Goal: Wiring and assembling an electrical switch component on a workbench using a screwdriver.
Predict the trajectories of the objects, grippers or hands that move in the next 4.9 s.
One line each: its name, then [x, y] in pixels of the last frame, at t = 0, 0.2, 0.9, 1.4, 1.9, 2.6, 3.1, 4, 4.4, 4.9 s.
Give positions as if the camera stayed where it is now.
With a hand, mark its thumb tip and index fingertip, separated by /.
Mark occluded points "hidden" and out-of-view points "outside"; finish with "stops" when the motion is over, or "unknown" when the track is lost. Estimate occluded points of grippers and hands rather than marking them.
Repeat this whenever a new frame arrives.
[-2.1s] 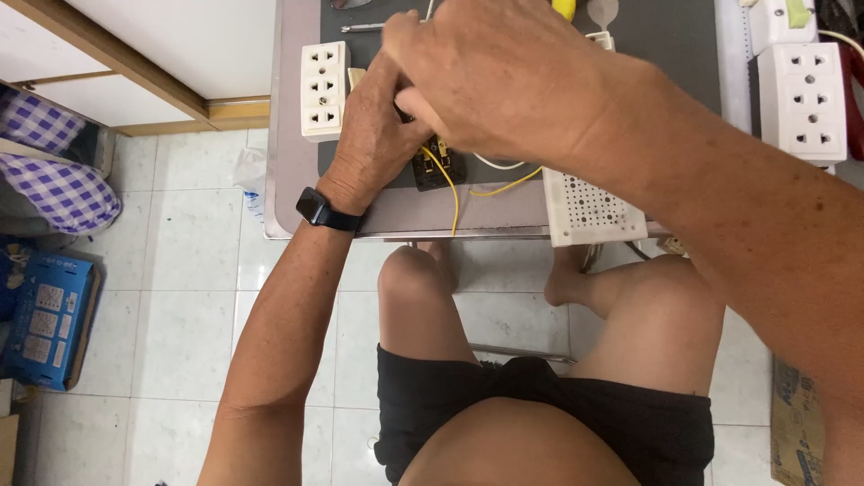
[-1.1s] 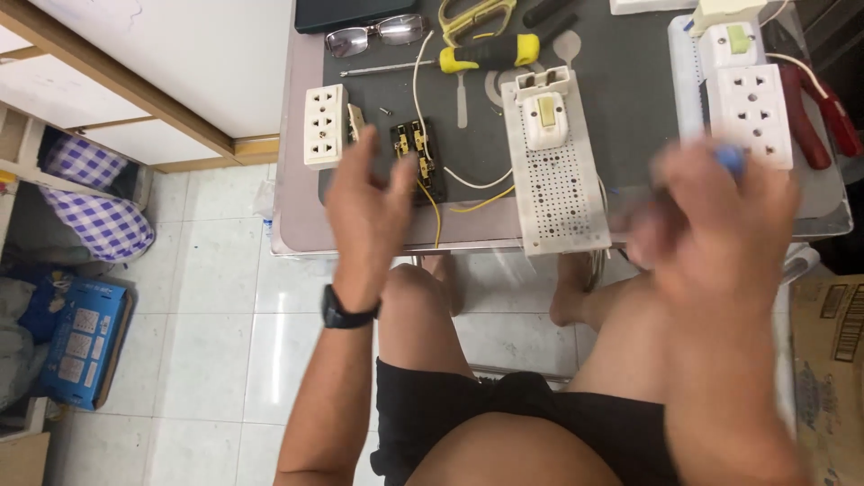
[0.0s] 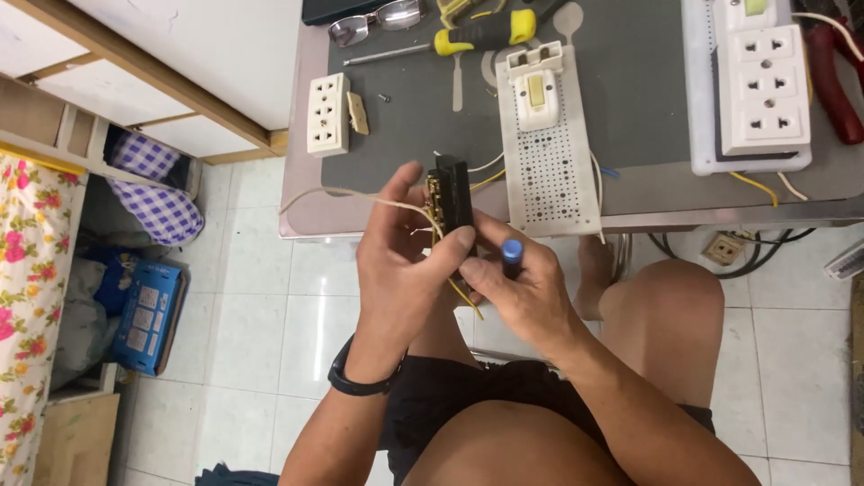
black socket base with brass contacts and wires: [452, 205] [463, 211] [492, 232] [489, 229] [473, 228] [487, 228] [456, 235] [447, 234] [526, 252] [545, 238]
blue-capped screwdriver: [512, 258] [518, 267] [552, 261] [549, 267] [541, 274] [538, 265] [568, 287] [561, 293] [584, 277] [609, 267]
left hand: [469, 236]/[411, 166] [478, 235]/[433, 180] [450, 239]/[451, 237] [446, 238]/[442, 273] [457, 246]/[449, 291] [484, 256]/[471, 235] [461, 267]/[436, 216] [461, 265]/[414, 197] [521, 293]/[498, 231] [492, 313]/[493, 305]
right hand: [457, 264]/[457, 214] [470, 267]/[472, 228] [529, 247]/[477, 236] [508, 255]/[479, 245] [492, 273]/[474, 252] [496, 253]/[495, 292] [525, 260]/[504, 272] [525, 275]/[516, 280] [528, 266]/[530, 274] [559, 261]/[574, 280]

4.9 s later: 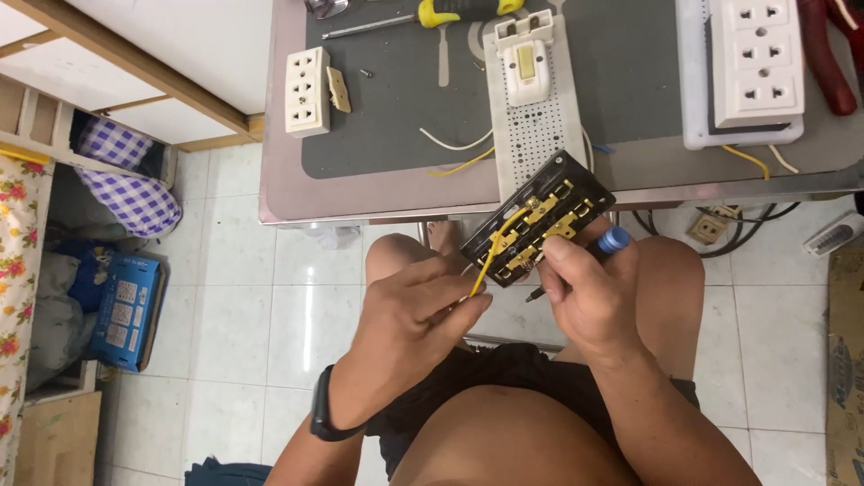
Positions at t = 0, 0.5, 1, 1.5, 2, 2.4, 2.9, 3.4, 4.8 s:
black socket base with brass contacts and wires: [537, 219] [529, 236] [536, 235] [536, 242] [520, 245] [520, 246] [513, 251] [507, 238] [502, 272]
blue-capped screwdriver: [602, 247] [587, 254] [599, 252] [591, 261] [578, 262] [575, 262] [572, 252] [547, 265] [563, 259]
left hand: [483, 298]/[484, 289] [483, 249]/[487, 238] [497, 234]/[491, 234] [508, 248]/[508, 248] [481, 251]/[491, 250] [488, 263]/[495, 252] [494, 256]/[498, 239] [487, 266]/[487, 229] [468, 258]/[486, 225]
right hand: [551, 242]/[567, 262] [543, 257]/[558, 277] [550, 255]/[558, 266] [536, 263]/[545, 279] [525, 266]/[534, 281] [523, 266]/[527, 273] [526, 251]/[517, 238] [521, 240]/[521, 222] [526, 277]/[511, 257]

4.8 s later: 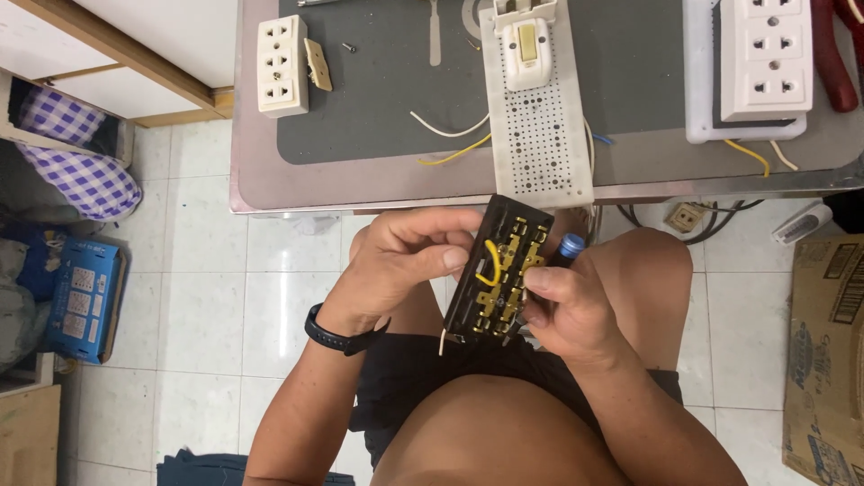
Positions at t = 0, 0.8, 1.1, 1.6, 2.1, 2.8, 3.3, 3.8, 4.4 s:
black socket base with brass contacts and wires: [499, 270] [489, 260] [474, 284] [469, 283] [501, 179] [526, 96] [525, 90] [522, 72] [530, 72]
blue-capped screwdriver: [563, 257] [555, 255] [540, 270] [549, 273] [631, 217] [636, 112] [625, 112] [615, 119] [615, 114]
left hand: [464, 256]/[482, 219] [400, 263]/[375, 201] [463, 358]/[488, 239] [463, 356]/[490, 227] [495, 264]/[499, 75] [518, 171]/outside [517, 165]/outside [511, 154]/outside [523, 144]/outside
right hand: [524, 275]/[508, 254] [508, 270]/[504, 264] [494, 286]/[506, 293] [498, 279]/[484, 292] [588, 236]/[579, 241] [581, 119]/[578, 129] [582, 119]/[575, 124] [572, 109]/[577, 108] [576, 103]/[575, 102]

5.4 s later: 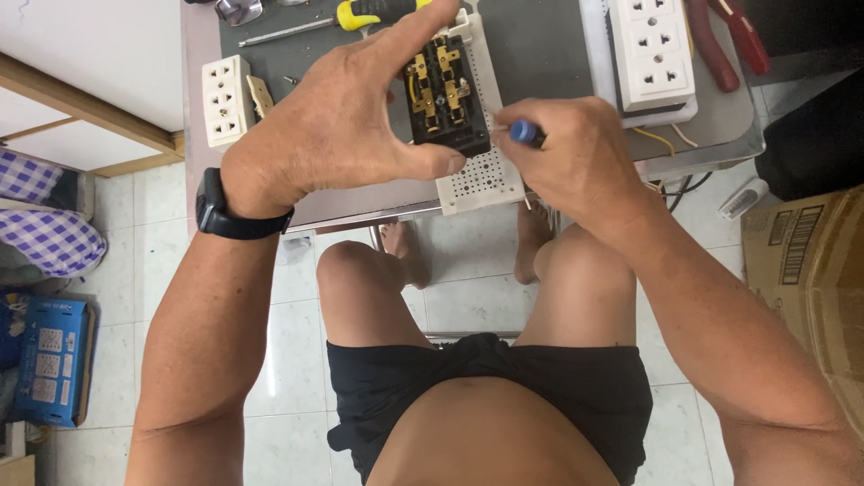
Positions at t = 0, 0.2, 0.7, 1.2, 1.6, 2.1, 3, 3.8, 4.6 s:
black socket base with brass contacts and wires: [445, 94] [440, 89] [447, 85] [436, 83] [435, 85] [438, 90] [423, 110] [391, 149] [413, 166]
blue-capped screwdriver: [527, 134] [511, 158] [504, 137] [492, 136] [488, 140] [468, 161] [514, 225] [494, 231] [471, 236]
white perforated mounting board with switch: [490, 121] [490, 121] [490, 121] [490, 121] [490, 121] [490, 121] [471, 115] [414, 102] [442, 126]
left hand: [449, 160]/outside [448, 154]/outside [473, 139]/outside [448, 138]/outside [454, 148]/[450, 2] [452, 152]/[442, 4] [428, 175]/[409, 45] [401, 235]/[384, 83] [425, 226]/[411, 152]
right hand: [495, 130]/[497, 119] [472, 161]/[488, 148] [455, 131]/[526, 162] [448, 130]/[511, 167] [445, 133]/[512, 168] [440, 154]/[476, 166] [469, 204]/[486, 247] [445, 216]/[472, 263] [425, 225]/[443, 264]

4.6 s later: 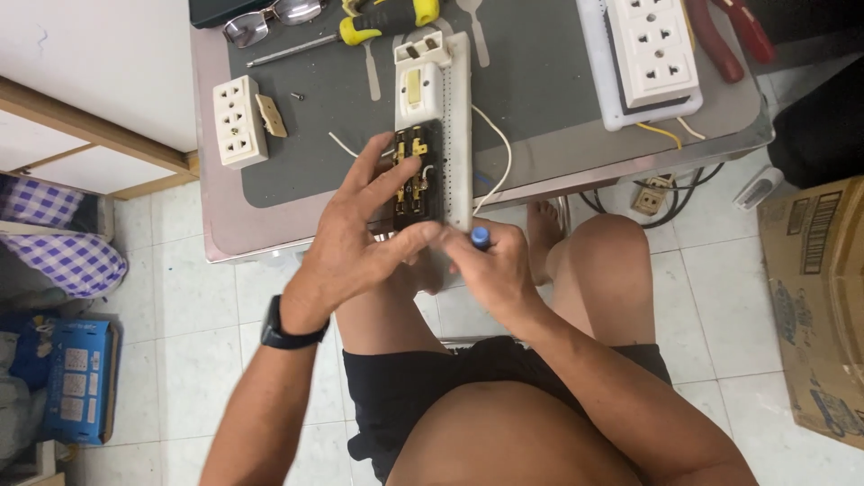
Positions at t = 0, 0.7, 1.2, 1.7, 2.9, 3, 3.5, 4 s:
black socket base with brass contacts and wires: [419, 173] [377, 130] [386, 125] hidden [391, 166] [380, 157] [465, 136] [476, 164]
blue-capped screwdriver: [479, 239] [482, 206] [489, 177] [496, 178] [511, 198] [534, 203] [536, 235] [529, 243]
white perforated mounting board with switch: [443, 132] [415, 108] [422, 114] [454, 119] [461, 109] [447, 113] [516, 116] [519, 130]
left hand: [433, 231]/[416, 159] [394, 177]/[368, 118] [390, 177]/[373, 122] [405, 179]/[404, 129] [427, 181]/[422, 118] [407, 170]/[402, 107] [464, 189]/[474, 143] [487, 204]/[472, 144]
right hand: [433, 230]/[453, 268] [435, 194]/[427, 175] [429, 162]/[430, 172] [459, 132]/[445, 155] [468, 211]/[449, 212] [486, 222]/[475, 225] [495, 226]/[483, 241] [496, 221]/[476, 231]

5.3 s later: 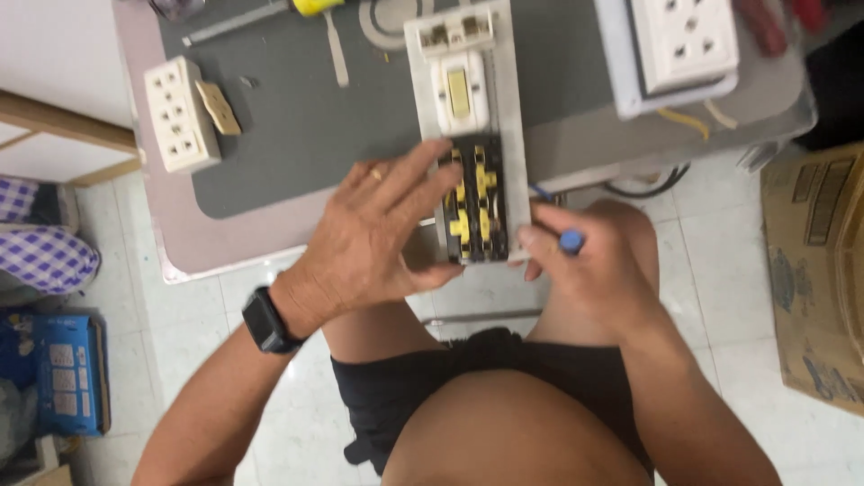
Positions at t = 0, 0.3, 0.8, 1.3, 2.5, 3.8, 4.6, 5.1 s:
left hand: [464, 262]/[450, 164] [465, 256]/[461, 171] [467, 260]/[468, 182] [461, 255]/[481, 190] [481, 256]/[468, 191] [468, 253]/[461, 195] [483, 256]/[471, 198] [482, 255]/[467, 199]
right hand: [522, 233]/[512, 245] [528, 222]/[503, 224] [527, 225]/[501, 225] [524, 231]/[538, 261] [522, 224]/[511, 234] [518, 230]/[513, 245] [519, 227]/[519, 247] [517, 224]/[508, 241]

